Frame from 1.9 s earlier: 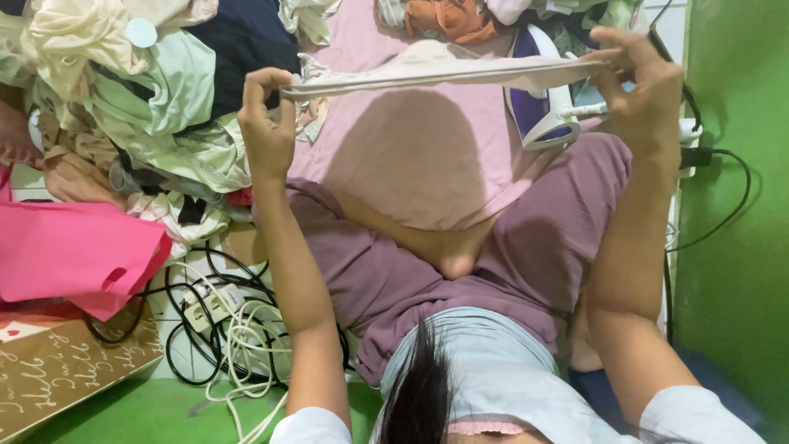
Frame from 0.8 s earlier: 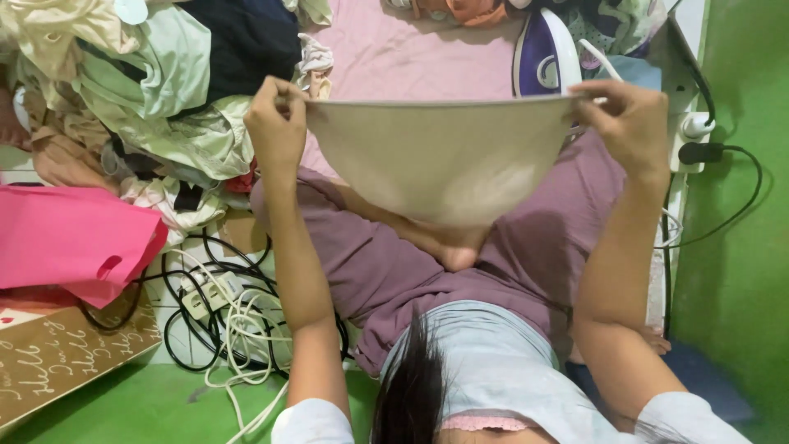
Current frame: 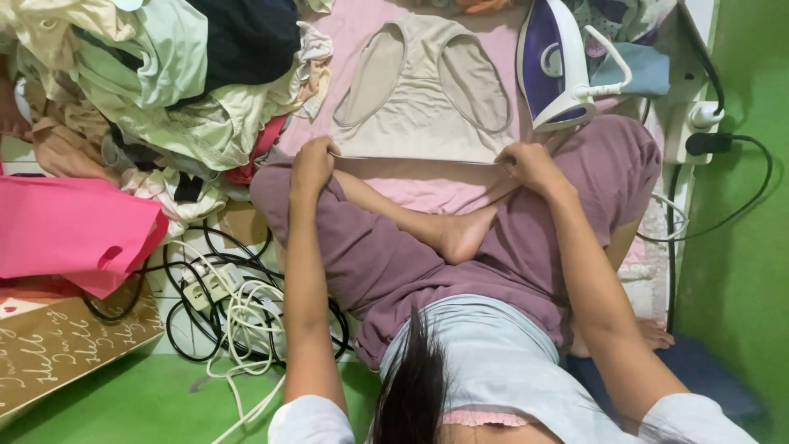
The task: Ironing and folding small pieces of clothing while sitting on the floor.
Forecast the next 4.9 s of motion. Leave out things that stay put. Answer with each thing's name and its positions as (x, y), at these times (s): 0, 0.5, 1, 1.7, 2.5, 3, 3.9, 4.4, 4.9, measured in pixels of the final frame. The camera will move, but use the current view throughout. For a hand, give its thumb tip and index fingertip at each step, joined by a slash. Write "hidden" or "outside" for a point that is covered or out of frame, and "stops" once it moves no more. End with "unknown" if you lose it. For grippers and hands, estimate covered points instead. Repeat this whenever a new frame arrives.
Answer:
beige underwear: (422, 105) (406, 89) stops
purple and white iron: (555, 68) (555, 68) (554, 70) (458, 129) (434, 135) (433, 133) (397, 117) (414, 154) (414, 157)
left hand: (324, 154)/(336, 156) (328, 136)/(331, 127) (339, 133)/(340, 121) (349, 143)/(335, 113) stops
right hand: (505, 164)/(500, 161) (512, 140)/(509, 131) (554, 47)/(586, 45) (458, 132)/(478, 114) (435, 153)/(453, 144) (433, 145)/(450, 139) (395, 127)/(413, 113) (413, 173)/(429, 155) (417, 170)/(428, 153)

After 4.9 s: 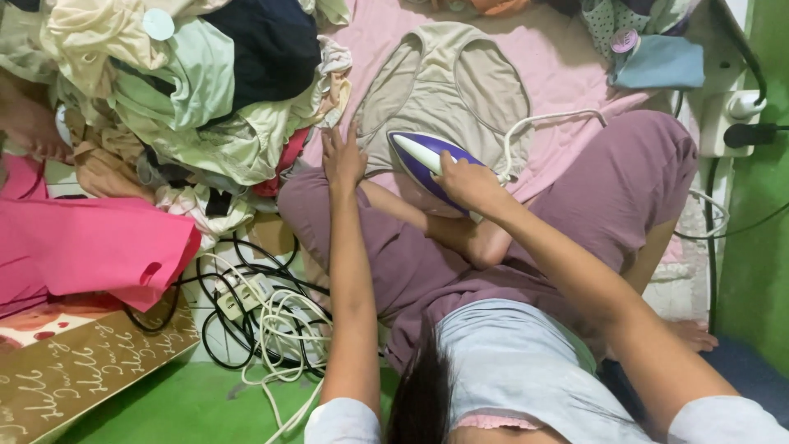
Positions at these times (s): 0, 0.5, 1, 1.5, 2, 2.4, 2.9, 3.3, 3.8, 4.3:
beige underwear: (438, 105) (438, 105) (438, 105) (438, 105) (438, 105) (438, 105) (438, 105) (438, 105) (439, 105) (452, 92)
purple and white iron: (436, 169) (452, 129) (455, 137) (448, 70) (469, 146) (457, 100) (459, 134) (499, 111) (580, 63) (580, 63)
left hand: (366, 155)/(353, 123) (365, 156)/(353, 124) (366, 155)/(354, 124) (365, 154)/(352, 123) (368, 153)/(353, 121) (366, 152)/(352, 121) (367, 152)/(353, 122) (366, 152)/(352, 120) (376, 174)/(372, 157) (362, 149)/(368, 137)
right hand: (439, 180)/(449, 162) (451, 132)/(469, 128) (451, 141)/(472, 131) (448, 60)/(465, 60) (470, 156)/(489, 149) (456, 95)/(476, 88) (461, 140)/(479, 131) (504, 114)/(523, 103) (504, 171)/(501, 151) (530, 129)/(529, 123)

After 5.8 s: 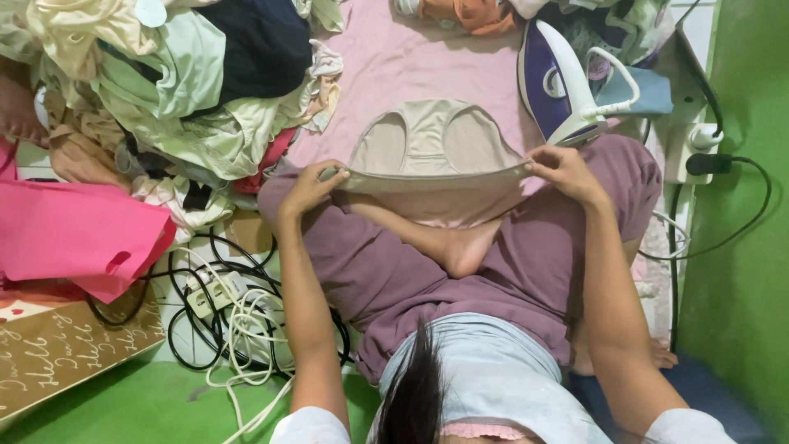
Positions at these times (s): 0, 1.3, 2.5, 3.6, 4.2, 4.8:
beige underwear: (432, 150) (416, 123) (411, 107) stops
purple and white iron: (560, 86) (560, 86) (548, 79) (491, 125) (491, 139) (489, 139)
left hand: (346, 178)/(349, 173) (336, 147)/(331, 138) (387, 141)/(384, 111) (336, 159)/(332, 144) (352, 151)/(341, 127) (354, 150)/(344, 128)
right hand: (528, 167)/(524, 157) (486, 132)/(487, 107) (558, 63)/(571, 25) (490, 110)/(504, 111) (489, 123)/(507, 126) (488, 126)/(505, 128)

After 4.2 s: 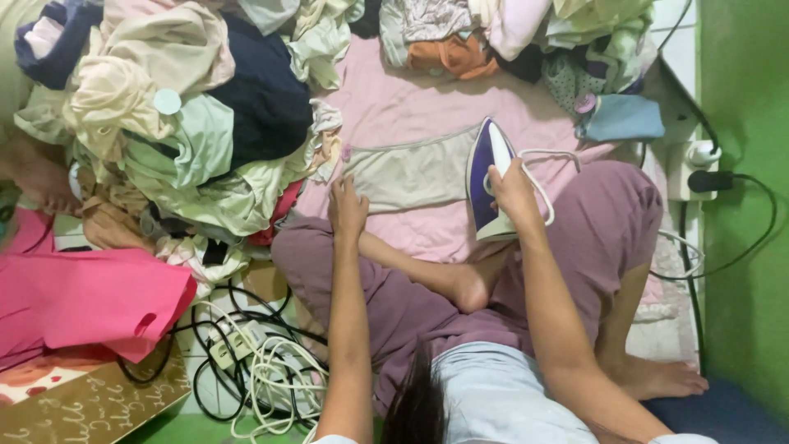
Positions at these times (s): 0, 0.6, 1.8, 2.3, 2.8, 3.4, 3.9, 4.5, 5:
purple and white iron: (494, 179) (493, 180) (465, 190) (455, 159) (429, 163) (415, 182) (427, 219) (380, 178) (382, 187)
right hand: (491, 167)/(509, 166) (490, 170)/(507, 168) (457, 183)/(472, 181) (445, 144)/(463, 142) (416, 154)/(435, 151) (401, 175)/(420, 172) (421, 221)/(436, 215) (367, 172)/(386, 170) (366, 181)/(384, 174)

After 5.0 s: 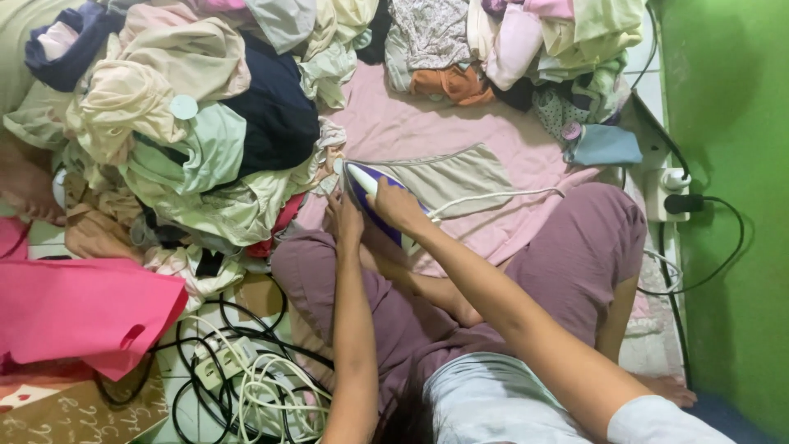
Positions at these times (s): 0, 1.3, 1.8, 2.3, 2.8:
beige underwear: (439, 180) (439, 180) (439, 180) (439, 180) (455, 192)
purple and white iron: (382, 202) (431, 221) (536, 143) stops
left hand: (356, 215)/(349, 194) (349, 212)/(347, 195) (355, 211)/(351, 198) (389, 229)/(390, 186) (364, 206)/(370, 195)
right hand: (367, 196)/(383, 191) (419, 209)/(435, 203) (540, 118)/(556, 118) (488, 195)/(477, 176) (494, 184)/(493, 181)

